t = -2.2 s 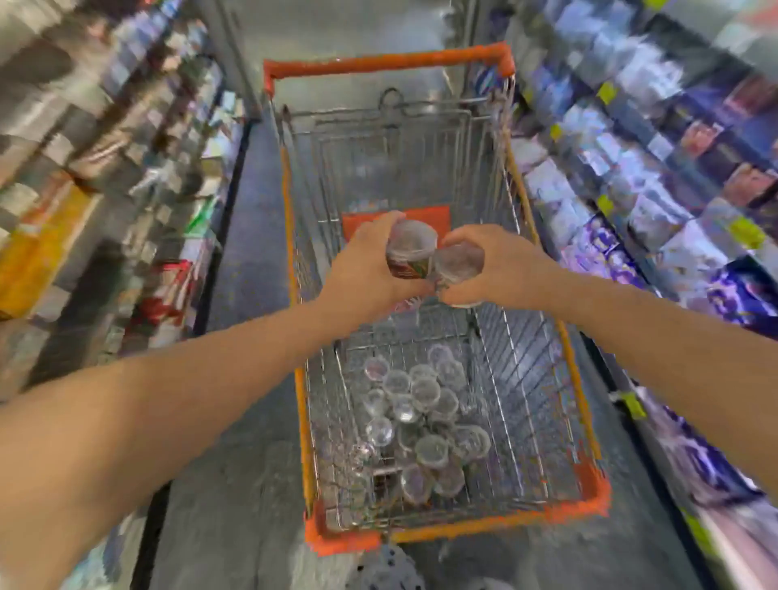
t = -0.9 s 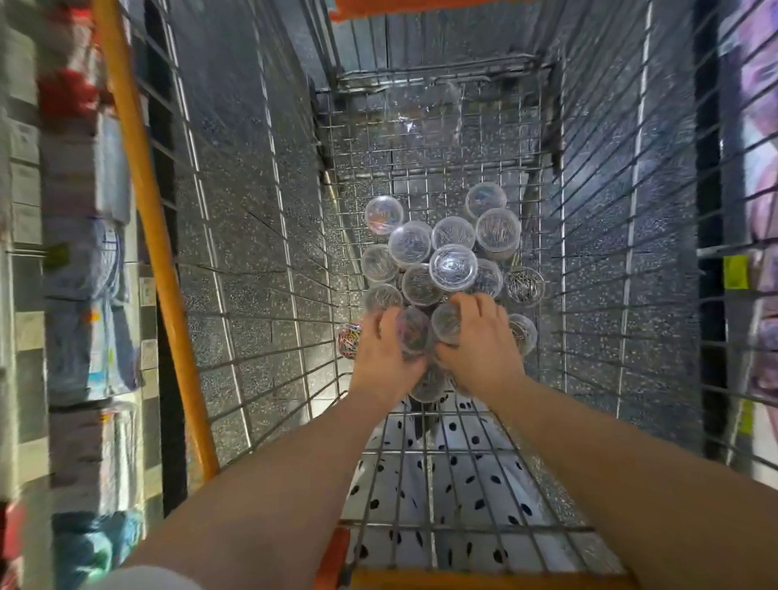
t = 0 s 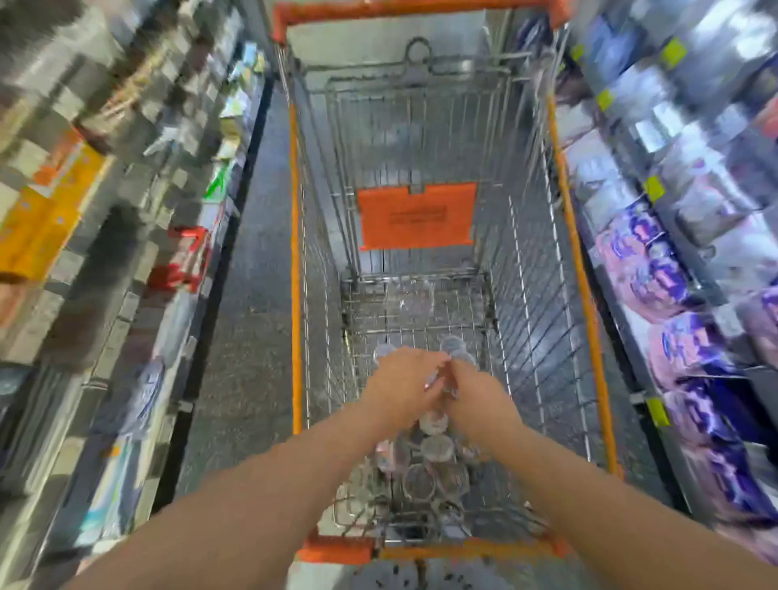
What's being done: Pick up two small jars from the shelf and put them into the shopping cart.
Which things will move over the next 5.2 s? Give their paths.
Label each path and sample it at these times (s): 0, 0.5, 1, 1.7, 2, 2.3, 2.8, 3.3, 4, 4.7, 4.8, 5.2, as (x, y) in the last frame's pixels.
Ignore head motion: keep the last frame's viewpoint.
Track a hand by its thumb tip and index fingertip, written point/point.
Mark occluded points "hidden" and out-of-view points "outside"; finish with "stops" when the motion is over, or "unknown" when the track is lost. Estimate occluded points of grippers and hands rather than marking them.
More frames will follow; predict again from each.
left hand: (446, 370)/(445, 369) (474, 220)/(478, 192) unknown
right hand: (447, 389)/(441, 377) (449, 217)/(434, 224) unknown

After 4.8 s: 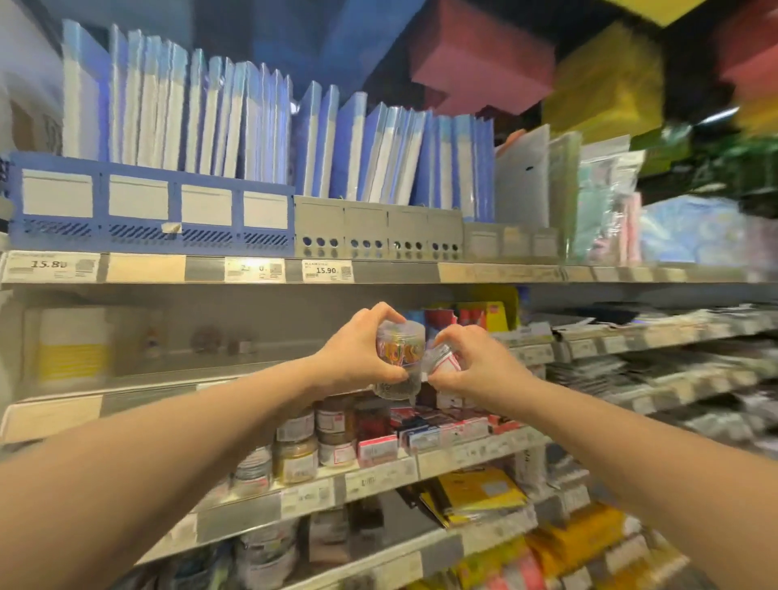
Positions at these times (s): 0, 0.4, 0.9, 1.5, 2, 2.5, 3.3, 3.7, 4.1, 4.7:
small clear jar of colored clips: (400, 348) outside hidden hidden hidden hidden hidden hidden hidden hidden
small clear jar with red and white label: (442, 364) outside hidden hidden hidden hidden hidden hidden hidden hidden
left hand: (408, 373)/(405, 326) outside unknown
right hand: (423, 373)/(425, 338) outside unknown

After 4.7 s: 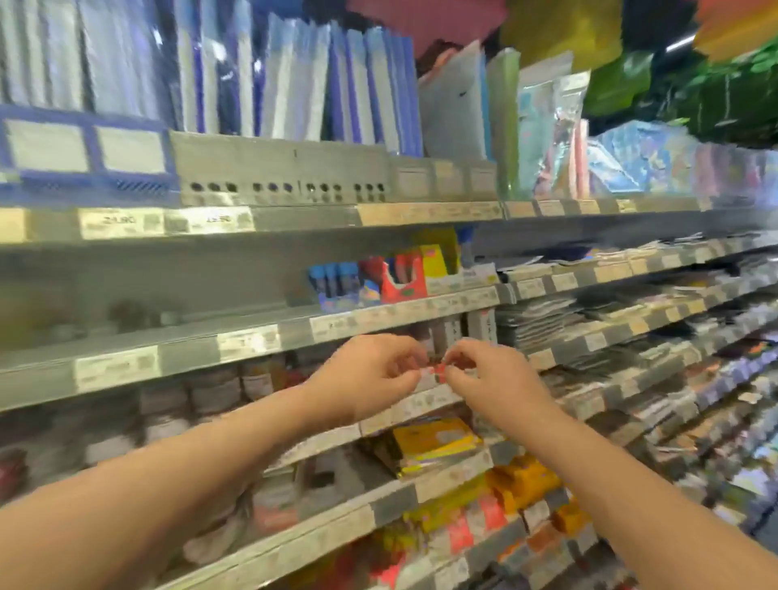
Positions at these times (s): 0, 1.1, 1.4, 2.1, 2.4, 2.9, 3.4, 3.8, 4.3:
small clear jar of striped colorful clips: hidden (131, 321) (130, 321) (128, 321) (136, 300) (181, 291) (291, 326) (765, 432) hidden
small clear jar with barcode label: hidden (168, 321) (168, 321) (183, 323) (193, 307) (229, 301) (354, 360) outside hidden

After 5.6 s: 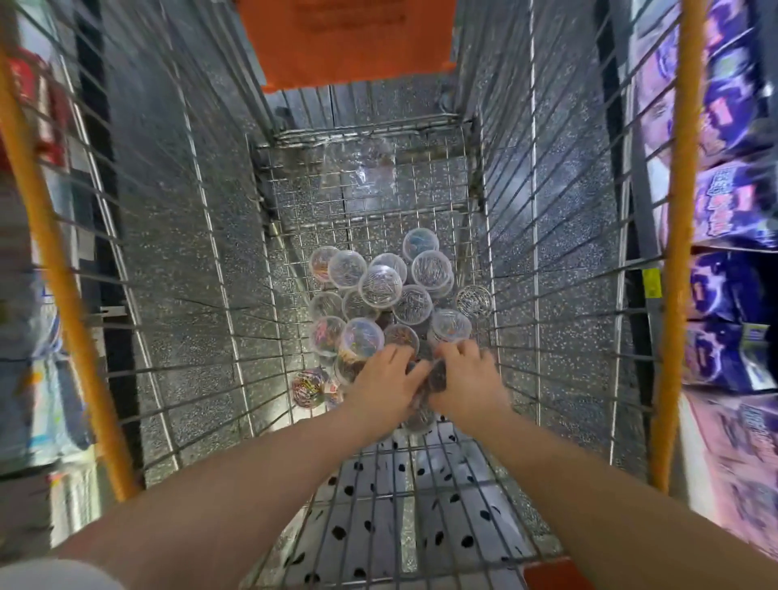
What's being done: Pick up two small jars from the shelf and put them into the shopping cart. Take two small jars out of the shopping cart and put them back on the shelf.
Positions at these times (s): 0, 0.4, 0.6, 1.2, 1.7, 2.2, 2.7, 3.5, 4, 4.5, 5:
small clear jar of colored clips: (360, 342) (360, 342) (360, 342) (360, 342) (363, 335) (354, 334) (263, 400) hidden hidden hidden hidden
small clear jar of striped colorful clips: (413, 375) (397, 389) (393, 381) (386, 388) (377, 382) (379, 377) (356, 448) hidden hidden hidden hidden
left hand: (416, 407)/(417, 369) (404, 414)/(398, 350) (404, 405)/(391, 348) (341, 367)/(309, 322) (377, 361)/(346, 294) (373, 351)/(334, 309) (324, 425)/(221, 349) unknown
right hand: (429, 385)/(438, 345) (407, 409)/(432, 358) (413, 395)/(433, 344) (411, 382)/(410, 367) (365, 396)/(380, 347) (366, 393)/(376, 350) (311, 481)/(338, 397) unknown

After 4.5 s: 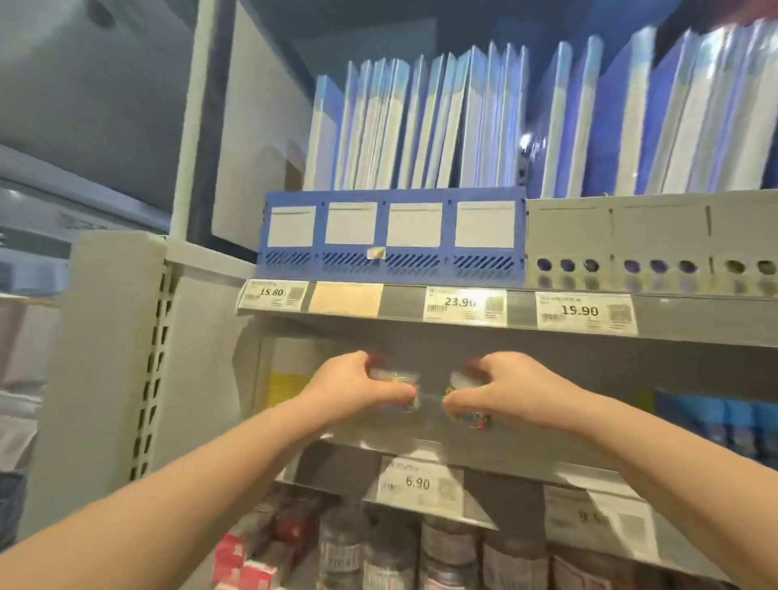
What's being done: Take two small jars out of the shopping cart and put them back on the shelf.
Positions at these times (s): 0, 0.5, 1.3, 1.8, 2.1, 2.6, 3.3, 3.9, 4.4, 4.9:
small clear jar of colored clips: (396, 389) (384, 398) (385, 400) (382, 395) (377, 393) (375, 395) stops
small clear jar of striped colorful clips: (469, 400) (423, 379) (421, 388) (419, 405) (413, 403) (402, 400) (398, 407) (393, 371) (367, 375) (366, 376)
left hand: (415, 389)/(380, 378) (394, 412)/(389, 393) (378, 396)/(384, 380) (376, 405)/(375, 389) (364, 405)/(365, 391) (369, 407)/(369, 392) (372, 410)/(366, 412) (366, 410)/(358, 419) (365, 405)/(359, 409) (366, 404)/(357, 405)
right hand: (438, 401)/(465, 395) (405, 383)/(425, 376) (399, 389)/(394, 361) (398, 406)/(390, 389) (394, 405)/(384, 395) (386, 404)/(378, 395) (382, 408)/(372, 400) (375, 371)/(382, 349) (356, 388)/(358, 356) (357, 391)/(361, 354)

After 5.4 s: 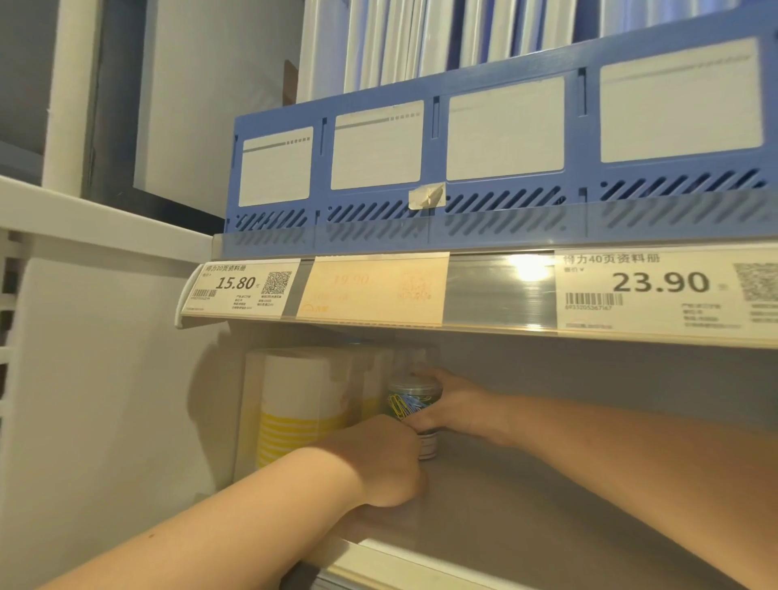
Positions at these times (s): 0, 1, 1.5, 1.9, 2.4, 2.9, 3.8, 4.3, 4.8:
small clear jar of colored clips: (423, 442) outside hidden hidden hidden hidden hidden hidden hidden
small clear jar of striped colorful clips: (415, 399) (436, 553) hidden hidden hidden hidden hidden hidden hidden
left hand: (418, 454)/(406, 450) outside unknown

